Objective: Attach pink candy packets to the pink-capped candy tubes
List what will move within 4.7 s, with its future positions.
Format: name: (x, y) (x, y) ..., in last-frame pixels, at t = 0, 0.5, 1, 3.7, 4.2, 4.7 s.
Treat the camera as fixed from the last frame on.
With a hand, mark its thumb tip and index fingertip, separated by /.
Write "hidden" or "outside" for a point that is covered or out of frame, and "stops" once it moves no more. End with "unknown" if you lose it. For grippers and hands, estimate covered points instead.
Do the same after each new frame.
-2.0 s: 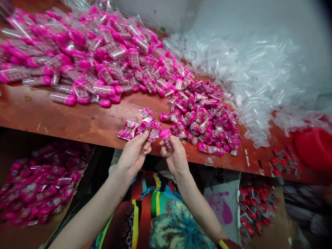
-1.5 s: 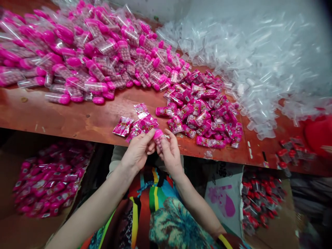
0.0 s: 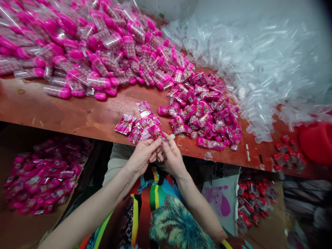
left hand: (163, 138)/(159, 150) (162, 135)/(156, 145) (159, 132)/(154, 124) unknown
right hand: (164, 143)/(162, 134) (163, 144)/(162, 139) (162, 143)/(160, 142) (133, 73)/(142, 69) (148, 65)/(159, 67) (181, 72)/(179, 71)

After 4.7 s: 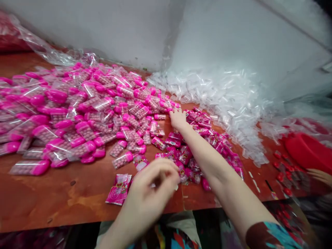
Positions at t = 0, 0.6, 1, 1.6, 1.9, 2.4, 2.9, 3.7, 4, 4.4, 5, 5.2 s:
pink-capped candy tube: hidden hidden hidden hidden hidden (117, 169) (117, 169) (117, 169) (112, 160) (143, 176) (171, 179) (173, 189)
pink printed candy packet: hidden hidden hidden hidden hidden hidden (142, 191) (103, 207) (92, 203) (116, 198) (156, 194) (158, 197)
left hand: (169, 168)/(172, 170) (160, 125)/(160, 126) (152, 126)/(152, 129) (133, 141)/(138, 138) (113, 175)/(116, 169) (147, 209)/(149, 196) (148, 192)/(149, 203) (108, 206)/(107, 224) (96, 207)/(100, 217) (122, 207)/(126, 198) (164, 201)/(164, 209) (162, 199)/(161, 204)
right hand: (173, 116)/(171, 114) (178, 112)/(181, 113) (165, 118)/(167, 114) (139, 135)/(138, 123) (150, 155)/(148, 147) (153, 184)/(151, 175) (152, 196)/(148, 182) (116, 182)/(113, 178) (108, 181)/(108, 173) (131, 200)/(126, 193) (175, 188)/(169, 182) (180, 186)/(175, 189)

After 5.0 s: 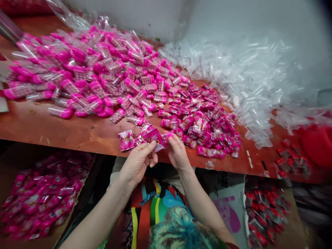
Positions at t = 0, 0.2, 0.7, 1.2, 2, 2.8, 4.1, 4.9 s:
pink-capped candy tube: (168, 139) (169, 147) (169, 147) (172, 146) (171, 156) (164, 152) (160, 152) (160, 156)
pink printed candy packet: (152, 137) (154, 141) (154, 142) (157, 143) (156, 145) (157, 143) (152, 142) (150, 145)
left hand: (157, 142)/(157, 149) (157, 142)/(156, 147) (161, 146)/(159, 152) (160, 145)/(160, 152) (155, 141)/(153, 146) (161, 145)/(160, 155) (160, 145)/(156, 157) (159, 148)/(159, 156)
right hand: (168, 138)/(164, 134) (173, 137)/(169, 140) (161, 148)/(162, 141) (162, 148)/(165, 141) (174, 146)/(166, 153) (165, 153)/(165, 144) (159, 157)/(160, 142) (158, 161)/(161, 145)

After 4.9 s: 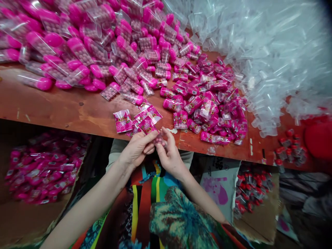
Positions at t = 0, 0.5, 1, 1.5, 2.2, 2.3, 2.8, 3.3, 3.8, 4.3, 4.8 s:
pink-capped candy tube: (160, 140) (159, 134) (166, 129) hidden hidden hidden hidden hidden hidden hidden hidden
pink printed candy packet: (149, 127) (154, 128) (164, 127) hidden hidden hidden hidden hidden hidden hidden hidden
pink-capped candy tube: (132, 98) (132, 98) (132, 98) (132, 98) (132, 98) (132, 100) (145, 106) (179, 127) (171, 133) (165, 135) (159, 137)
pink printed candy packet: hidden hidden hidden hidden (121, 113) (106, 108) (124, 108) (151, 124) (160, 130) (157, 126) (152, 130)
left hand: (160, 132)/(159, 140) (163, 134)/(158, 142) (166, 140)/(168, 144) (150, 124)/(148, 121) (129, 113)/(125, 125) (116, 111)/(111, 124) (125, 110)/(130, 107) (152, 123)/(153, 126) (160, 124)/(162, 135) (167, 130)/(161, 147) (160, 132)/(158, 142)
right hand: (158, 146)/(161, 128) (163, 141)/(161, 128) (170, 135)/(170, 123) (155, 114)/(156, 115) (137, 110)/(135, 109) (130, 107)/(131, 101) (135, 109)/(135, 102) (178, 123)/(175, 124) (171, 133)/(171, 124) (160, 139)/(165, 122) (161, 140)/(164, 125)

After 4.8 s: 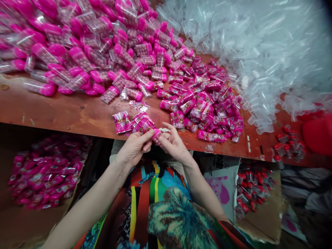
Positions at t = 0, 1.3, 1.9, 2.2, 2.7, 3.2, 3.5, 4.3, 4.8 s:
pink-capped candy tube: (157, 136) (154, 128) (186, 108) hidden hidden hidden hidden hidden hidden
pink printed candy packet: (149, 129) (152, 125) (184, 107) hidden hidden hidden hidden hidden hidden
pink-capped candy tube: (133, 93) (133, 93) (133, 93) (133, 93) (156, 107) (167, 136) (164, 119) (161, 115) (160, 124)
pink printed candy packet: hidden hidden hidden hidden (141, 116) (149, 120) (151, 119) (142, 117) (144, 119)
left hand: (157, 131)/(156, 141) (160, 130)/(157, 141) (157, 128)/(160, 130) (143, 131)/(148, 121) (142, 123)/(146, 120) (149, 131)/(155, 123) (151, 126)/(148, 118) (148, 120)/(142, 133) (144, 115)/(140, 126)

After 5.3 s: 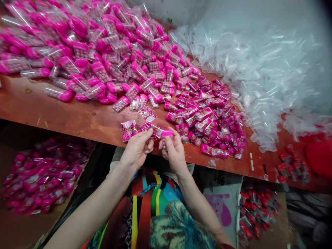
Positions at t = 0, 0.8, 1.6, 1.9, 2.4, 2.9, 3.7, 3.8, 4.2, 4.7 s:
pink-capped candy tube: (167, 138) (164, 138) (159, 137) (160, 139) (160, 136) (163, 141) (160, 138) (159, 140) (160, 140) (205, 118)
pink printed candy packet: (155, 131) (155, 128) (152, 130) (152, 129) (156, 130) (157, 130) (157, 134) (158, 137) (159, 137) (205, 119)
left hand: (155, 129)/(151, 139) (163, 136)/(160, 147) (161, 136)/(159, 147) (160, 134)/(159, 145) (160, 141)/(162, 151) (166, 136)/(161, 146) (164, 143)/(163, 151) (165, 146)/(163, 155) (164, 138)/(158, 146) (160, 139)/(160, 135)
right hand: (167, 137)/(167, 129) (162, 143)/(163, 132) (164, 141)/(161, 134) (161, 145)/(163, 133) (166, 140)/(163, 134) (162, 149)/(166, 134) (164, 146)/(162, 135) (165, 145)/(162, 135) (164, 149)/(164, 135) (192, 131)/(206, 117)

